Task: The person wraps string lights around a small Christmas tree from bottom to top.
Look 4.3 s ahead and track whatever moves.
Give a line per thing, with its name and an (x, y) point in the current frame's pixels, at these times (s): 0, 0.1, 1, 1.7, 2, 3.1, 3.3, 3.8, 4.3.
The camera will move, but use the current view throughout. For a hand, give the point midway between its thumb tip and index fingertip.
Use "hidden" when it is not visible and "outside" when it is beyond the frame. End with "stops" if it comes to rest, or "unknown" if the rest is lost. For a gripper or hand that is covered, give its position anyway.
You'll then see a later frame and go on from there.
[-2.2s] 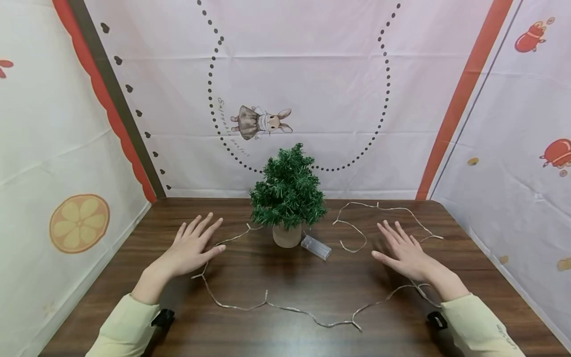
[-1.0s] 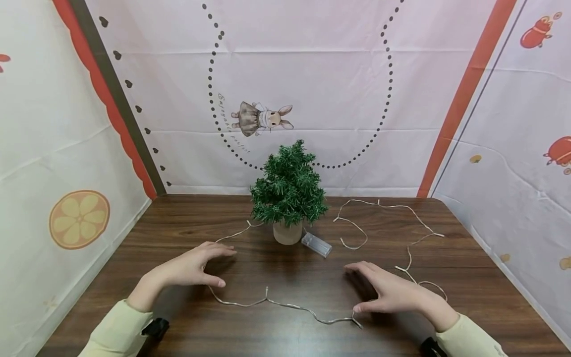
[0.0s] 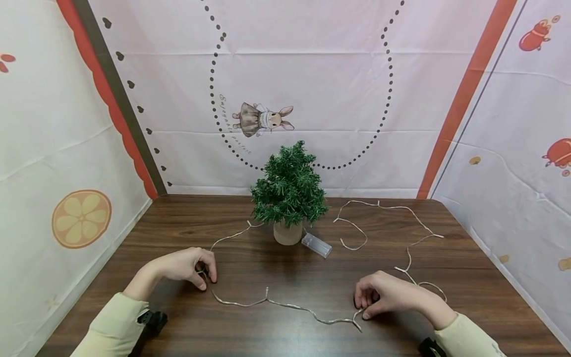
white string lights: (308, 310) (308, 310) (308, 287) (331, 252) (336, 251) (354, 232) (355, 231) (359, 223) (360, 220)
left hand: (205, 287) (203, 287) (207, 269) (218, 242) (222, 240) (214, 231) (215, 228) (216, 216) (221, 201)
right hand: (359, 314) (360, 315) (371, 288) (402, 254) (413, 247) (456, 229) (459, 229) (468, 224) (463, 205)

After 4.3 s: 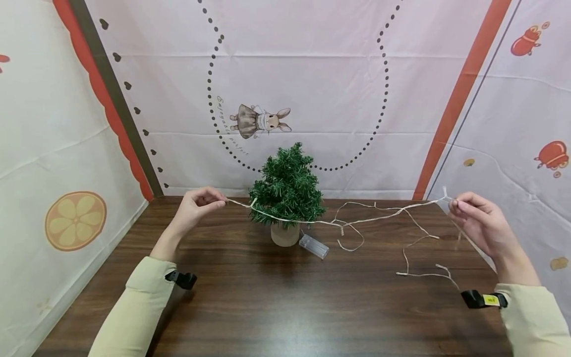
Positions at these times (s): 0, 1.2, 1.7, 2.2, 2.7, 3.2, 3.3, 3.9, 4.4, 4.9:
white string lights: (357, 221) (360, 208) (355, 221) (357, 223) (357, 223) (356, 228) (356, 228) (356, 231) (355, 235) (355, 237)
left hand: (219, 203) (249, 198) (259, 204) (262, 206) (256, 204) (265, 189) (277, 185) (344, 182) (380, 187) (393, 182)
right hand: (458, 205) (478, 172) (467, 172) (464, 174) (463, 174) (456, 173) (452, 172) (441, 171) (423, 167) (410, 168)

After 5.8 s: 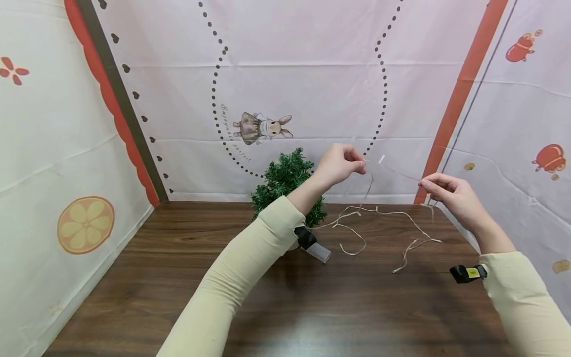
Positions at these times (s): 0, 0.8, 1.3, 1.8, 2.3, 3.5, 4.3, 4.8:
white string lights: (355, 212) (342, 192) (324, 203) (318, 187) (316, 200) (315, 205) stops
left hand: (363, 165) (334, 142) (316, 130) (299, 126) (285, 133) (255, 148) (250, 151) (240, 155)
right hand: (420, 187) (436, 183) (431, 172) (427, 177) (414, 166) (375, 134) (373, 134) (371, 143)

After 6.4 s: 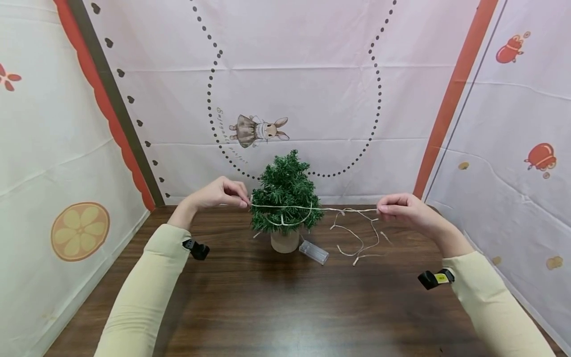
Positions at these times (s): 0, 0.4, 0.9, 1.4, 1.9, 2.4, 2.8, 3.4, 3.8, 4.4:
white string lights: (311, 208) (311, 208) (312, 207) (313, 206) (313, 206) (342, 208) (341, 197) (314, 199) stops
left hand: (242, 206) (248, 205) (258, 176) (295, 162) (351, 180) (372, 198) (357, 184) (326, 156) (316, 145) (297, 143)
right hand: (377, 213) (390, 215) (395, 207) (394, 199) (392, 197) (391, 195) (390, 195) (401, 188) (406, 178) (398, 166)

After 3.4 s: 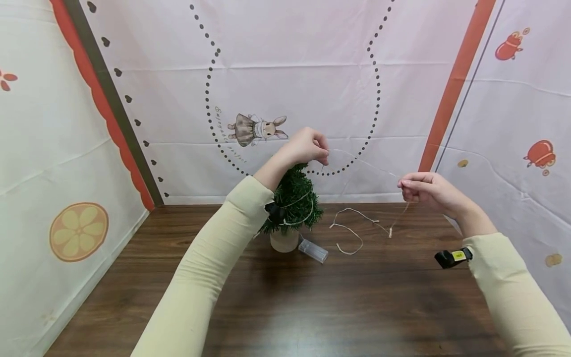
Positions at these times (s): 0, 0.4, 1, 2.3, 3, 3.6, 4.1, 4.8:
white string lights: (312, 198) (312, 202) (312, 202) (311, 202) (312, 202) (312, 202) (311, 202) (301, 197)
left hand: (325, 155) (314, 144) (295, 142) (276, 143) (268, 139) (259, 145) (249, 148) (242, 165)
right hand: (400, 187) (405, 177) (397, 164) (363, 145) (364, 143) (359, 137) (349, 136) (339, 164)

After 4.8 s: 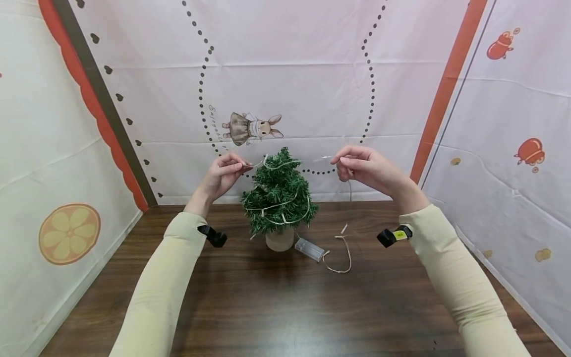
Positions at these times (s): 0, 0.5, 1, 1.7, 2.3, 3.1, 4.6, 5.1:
white string lights: (296, 196) (297, 196) (295, 199) (296, 198) (296, 196) (308, 201) (302, 197) (300, 195)
left hand: (237, 164) (231, 173) (236, 191) (246, 183) (274, 157) (344, 172) (320, 152) (308, 146)
right hand: (335, 163) (335, 184) (342, 199) (371, 192) (378, 181) (374, 174) (384, 175) (385, 171)

